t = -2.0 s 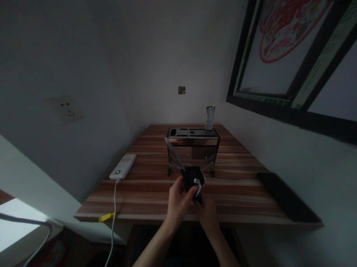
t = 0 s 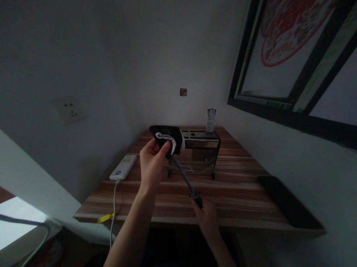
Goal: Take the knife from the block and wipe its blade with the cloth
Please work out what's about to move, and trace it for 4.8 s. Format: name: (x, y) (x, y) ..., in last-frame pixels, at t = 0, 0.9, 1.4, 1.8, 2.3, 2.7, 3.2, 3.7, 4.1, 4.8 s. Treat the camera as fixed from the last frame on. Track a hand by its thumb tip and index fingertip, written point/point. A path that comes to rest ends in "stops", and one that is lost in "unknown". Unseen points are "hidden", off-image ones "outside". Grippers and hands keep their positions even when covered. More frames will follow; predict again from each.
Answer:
steel sharpening rod with black handle: (185, 177) (188, 161) (185, 173) (181, 173) (188, 186) (185, 176) (188, 175) (187, 159) (187, 174) (183, 174)
black and white cloth: (168, 139) (197, 175) (195, 183) (192, 184) (185, 168) (175, 148) (180, 144) (197, 173) (197, 184) (194, 184)
left hand: (170, 142)/(168, 137) (199, 179)/(196, 174) (198, 193)/(195, 182) (195, 191)/(192, 183) (187, 172)/(184, 168) (176, 151)/(174, 147) (181, 148)/(179, 144) (197, 178)/(195, 175) (199, 192)/(197, 185) (195, 193)/(194, 186)

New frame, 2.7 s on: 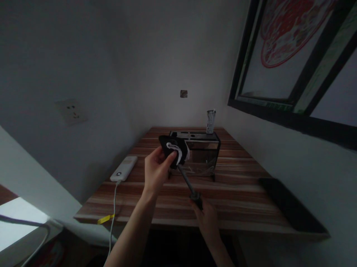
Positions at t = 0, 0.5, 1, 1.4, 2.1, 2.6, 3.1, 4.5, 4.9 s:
steel sharpening rod with black handle: (185, 178) (188, 177) (187, 160) (187, 175) (183, 176) (188, 184) (193, 176) (187, 176) (178, 167)
black and white cloth: (175, 150) (179, 146) (196, 175) (197, 186) (194, 185) (182, 163) (184, 139) (197, 186) (189, 179)
left hand: (176, 152)/(173, 148) (180, 149)/(179, 146) (196, 179)/(194, 176) (199, 194)/(197, 187) (194, 195)/(193, 188) (183, 167)/(181, 164) (185, 140)/(183, 138) (198, 194)/(196, 187) (189, 184)/(188, 182)

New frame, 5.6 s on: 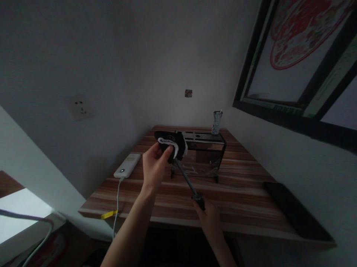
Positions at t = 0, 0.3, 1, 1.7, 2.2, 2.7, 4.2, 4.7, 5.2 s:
steel sharpening rod with black handle: (186, 177) (187, 179) (187, 167) (192, 173) (189, 168) (191, 180) (203, 181) (194, 181) (193, 180)
black and white cloth: (172, 145) (170, 142) (198, 179) (202, 186) (198, 179) (185, 156) (182, 174) (187, 182) (188, 185)
left hand: (172, 147)/(171, 144) (169, 143)/(169, 140) (198, 183)/(197, 181) (204, 193)/(201, 188) (200, 185)/(198, 180) (186, 160)/(183, 155) (178, 174)/(179, 169) (186, 186)/(186, 183) (189, 190)/(188, 183)
right hand: (194, 200)/(192, 198) (194, 201)/(193, 199) (196, 199)/(193, 199) (198, 203)/(195, 202) (196, 200)/(194, 200) (195, 200)/(193, 199) (198, 203)/(198, 204) (196, 205)/(198, 203) (196, 205)/(195, 200)

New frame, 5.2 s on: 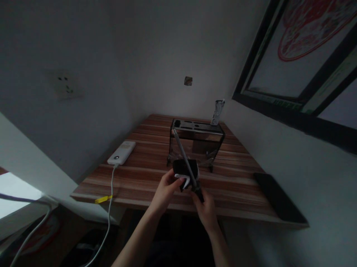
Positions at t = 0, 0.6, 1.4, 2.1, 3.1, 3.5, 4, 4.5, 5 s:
steel sharpening rod with black handle: (189, 168) (184, 165) (182, 164) (179, 160) (180, 163) (183, 165) (181, 164) stops
left hand: (185, 178)/(184, 172) (189, 181)/(187, 176) (193, 184)/(190, 176) (190, 176)/(187, 172) (191, 182)/(187, 174) (192, 179)/(189, 175) (192, 180)/(189, 173) (193, 183)/(189, 174) (191, 180)/(187, 173)

